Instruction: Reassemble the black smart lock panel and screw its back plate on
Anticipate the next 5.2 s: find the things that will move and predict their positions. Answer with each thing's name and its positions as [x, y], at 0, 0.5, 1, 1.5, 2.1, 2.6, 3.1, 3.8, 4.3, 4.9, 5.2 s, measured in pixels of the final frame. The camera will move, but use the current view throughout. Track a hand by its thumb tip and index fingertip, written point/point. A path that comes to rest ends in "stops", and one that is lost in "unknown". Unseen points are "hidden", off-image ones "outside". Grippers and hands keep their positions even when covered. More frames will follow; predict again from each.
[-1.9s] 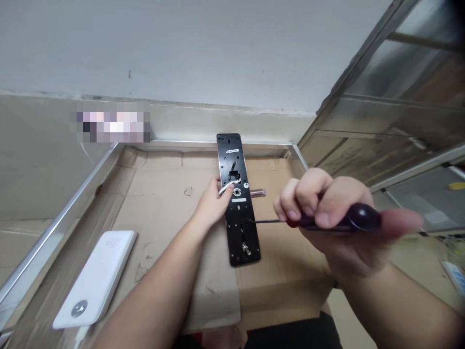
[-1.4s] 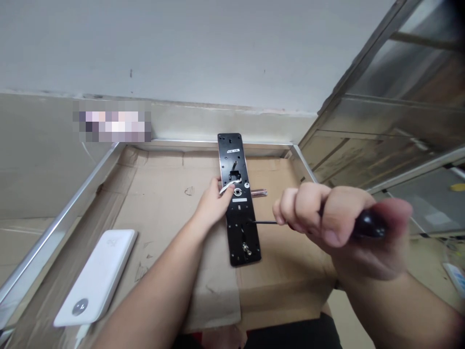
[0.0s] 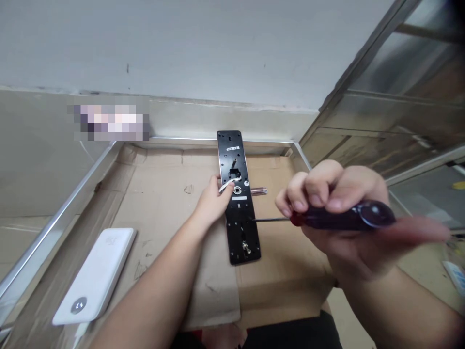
purple-handled screwdriver: [314, 218] [319, 208] [325, 209] [330, 211] [327, 206] [352, 177] [347, 171] [305, 172] [302, 176] [310, 177] [324, 170]
black smart lock body: [239, 197] [239, 197] [240, 197] [239, 197] [239, 197] [239, 197] [239, 197] [239, 197] [239, 198] [250, 215] [249, 215]
black back plate: [238, 196] [238, 196] [239, 196] [238, 196] [238, 196] [238, 196] [238, 196] [238, 196] [239, 197] [249, 214] [249, 214]
white wrapped cable: [227, 184] [227, 184] [227, 185] [227, 185] [226, 187] hidden hidden [217, 209] [217, 209] [226, 228] [231, 232]
small dark screw: hidden hidden hidden hidden [254, 219] [256, 214] [253, 206] [209, 181] stops
left hand: [233, 183]/[227, 178] [233, 183]/[226, 178] [232, 183]/[225, 178] [232, 183]/[219, 173] [230, 188]/[230, 187] [251, 215]/[256, 208] [248, 204]/[249, 207] [204, 180]/[198, 173] [230, 176]/[223, 169] [244, 191]/[237, 179] [245, 189]/[228, 167]
right hand: [450, 231]/[345, 220] [463, 198]/[359, 199] outside/[365, 197] outside/[363, 206] outside/[369, 193] outside/[419, 145] outside/[403, 141] [346, 134]/[324, 149] [331, 139]/[319, 150] [344, 137]/[329, 149] [401, 121]/[359, 147]

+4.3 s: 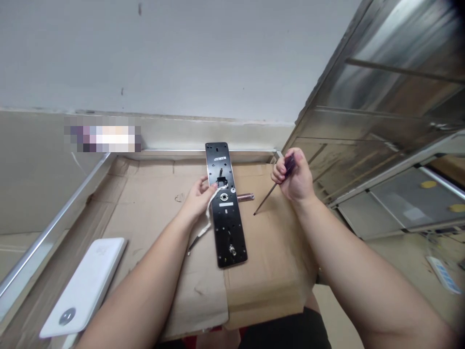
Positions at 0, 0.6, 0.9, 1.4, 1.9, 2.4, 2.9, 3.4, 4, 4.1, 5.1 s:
purple-handled screwdriver: [278, 182] [283, 183] [293, 177] [272, 115] [236, 108] [232, 109] [216, 115] [224, 111] [235, 133] [238, 138] [268, 154]
black smart lock body: [226, 205] [235, 220] [235, 220] [234, 220] [234, 220] [234, 220] [235, 225] [234, 224] [234, 233] [235, 236] [237, 256]
black back plate: [225, 204] [234, 219] [234, 219] [233, 219] [233, 219] [233, 219] [234, 223] [234, 223] [234, 231] [235, 234] [237, 253]
white wrapped cable: [208, 216] [214, 233] [219, 237] [218, 235] [217, 235] [218, 235] [217, 235] [216, 236] [213, 243] [213, 247] [212, 257]
left hand: [217, 185]/[212, 177] [230, 198]/[224, 187] [231, 196]/[216, 175] [231, 197]/[215, 176] [232, 197]/[214, 177] [232, 197]/[215, 177] [234, 200]/[219, 178] [234, 200]/[219, 178] [236, 206]/[226, 187] [237, 209]/[230, 190] [246, 226]/[249, 202]
right hand: [297, 150]/[291, 159] [304, 150]/[296, 159] [340, 138]/[317, 157] [350, 29]/[293, 90] [272, 21]/[247, 77] [257, 19]/[238, 74] [215, 23]/[218, 89] [235, 29]/[225, 80] [247, 76]/[236, 106] [251, 86]/[240, 113] [288, 111]/[275, 128]

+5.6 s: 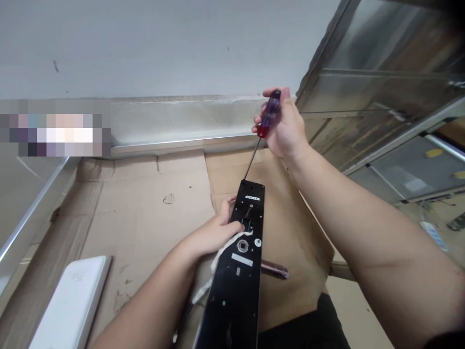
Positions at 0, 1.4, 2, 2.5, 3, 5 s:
right hand: [290, 73]/[268, 96] [300, 79]/[279, 108] [296, 82]/[285, 103] [293, 84]/[278, 106] [296, 80]/[273, 110] [291, 82]/[272, 110]

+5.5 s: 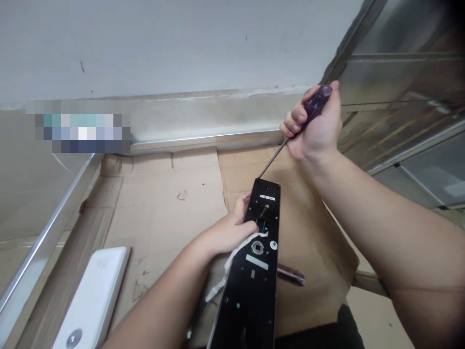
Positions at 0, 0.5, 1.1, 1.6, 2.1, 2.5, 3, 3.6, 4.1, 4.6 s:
purple-handled screwdriver: [293, 133] [294, 133] [293, 137] [303, 156] [300, 175] [297, 175] [292, 175] [285, 189] [276, 206] [276, 206]
black smart lock body: [256, 264] [257, 264] [256, 264] [256, 264] [256, 264] [256, 264] [246, 249] [241, 233] stops
black back plate: [256, 262] [257, 262] [256, 261] [256, 261] [256, 261] [256, 260] [247, 246] [242, 230] stops
white wrapped cable: [227, 266] [227, 267] [224, 268] [224, 268] [224, 268] [226, 266] [218, 262] [216, 246] stops
small dark screw: [258, 179] [249, 185] [230, 192] [198, 185] [197, 189] stops
left hand: [260, 228]/[257, 194] [258, 213]/[252, 195] [230, 192]/[229, 193] [199, 184]/[198, 183] [241, 201]/[241, 202] [267, 223]/[259, 211] [254, 203]/[247, 196] [238, 189]/[231, 181] [239, 191]/[232, 180] [238, 189]/[234, 176]
right hand: [340, 64]/[305, 102] [341, 68]/[308, 101] [326, 80]/[307, 107] [284, 117]/[288, 122] [262, 151]/[268, 149] [262, 156]/[268, 156] [263, 156]/[268, 157] [256, 165]/[260, 166] [256, 162]/[263, 162] [237, 194]/[238, 185]

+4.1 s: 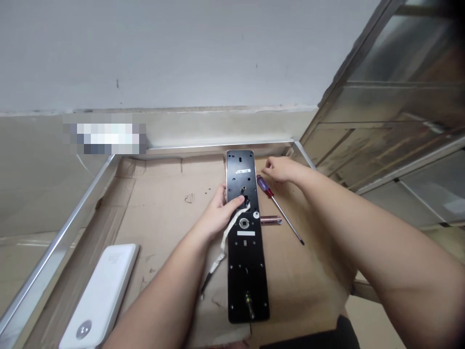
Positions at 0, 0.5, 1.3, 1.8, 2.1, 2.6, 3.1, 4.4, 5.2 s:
black back plate: [246, 233] [247, 232] [246, 231] [245, 229] [239, 230] [225, 226] [205, 223] [208, 217] [208, 215]
white wrapped cable: [222, 246] [224, 246] [223, 247] [220, 249] [225, 253] [199, 246] [187, 215] [274, 124] [261, 129]
left hand: [244, 196]/[238, 187] [244, 195]/[240, 183] [236, 189]/[230, 175] [234, 190]/[236, 194] [231, 192]/[233, 199] [218, 180]/[220, 186] [200, 174]/[206, 188] [207, 186]/[202, 190] [202, 189]/[197, 186]
right hand: [260, 171]/[266, 171] [243, 199]/[244, 191] [243, 190]/[248, 191] [239, 189]/[246, 187] [236, 187]/[245, 185] [249, 172]/[257, 171] [235, 194]/[238, 197] [265, 153]/[270, 157] [263, 145]/[256, 159]

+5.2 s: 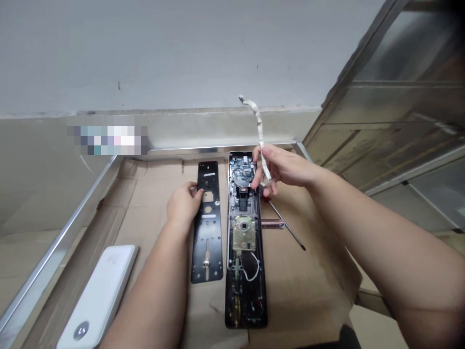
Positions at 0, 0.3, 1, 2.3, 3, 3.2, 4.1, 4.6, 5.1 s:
white wrapped cable: [260, 131] [258, 122] [255, 142] [254, 144] [242, 164] [244, 164] [243, 163] [246, 181] [204, 210]
left hand: [202, 191]/[198, 187] [205, 187]/[204, 185] [238, 201]/[228, 176] [236, 194]/[229, 174] [236, 194]/[230, 173] [236, 194]/[229, 173] [236, 195]/[230, 174] [216, 187]/[225, 171] [205, 184]/[207, 172]
right hand: [263, 147]/[256, 161] [256, 178]/[257, 167] [257, 182]/[253, 183] [254, 181]/[256, 182] [256, 181]/[254, 184] [256, 182]/[254, 185] [259, 173]/[258, 173] [240, 208]/[236, 205] [230, 270]/[229, 257]

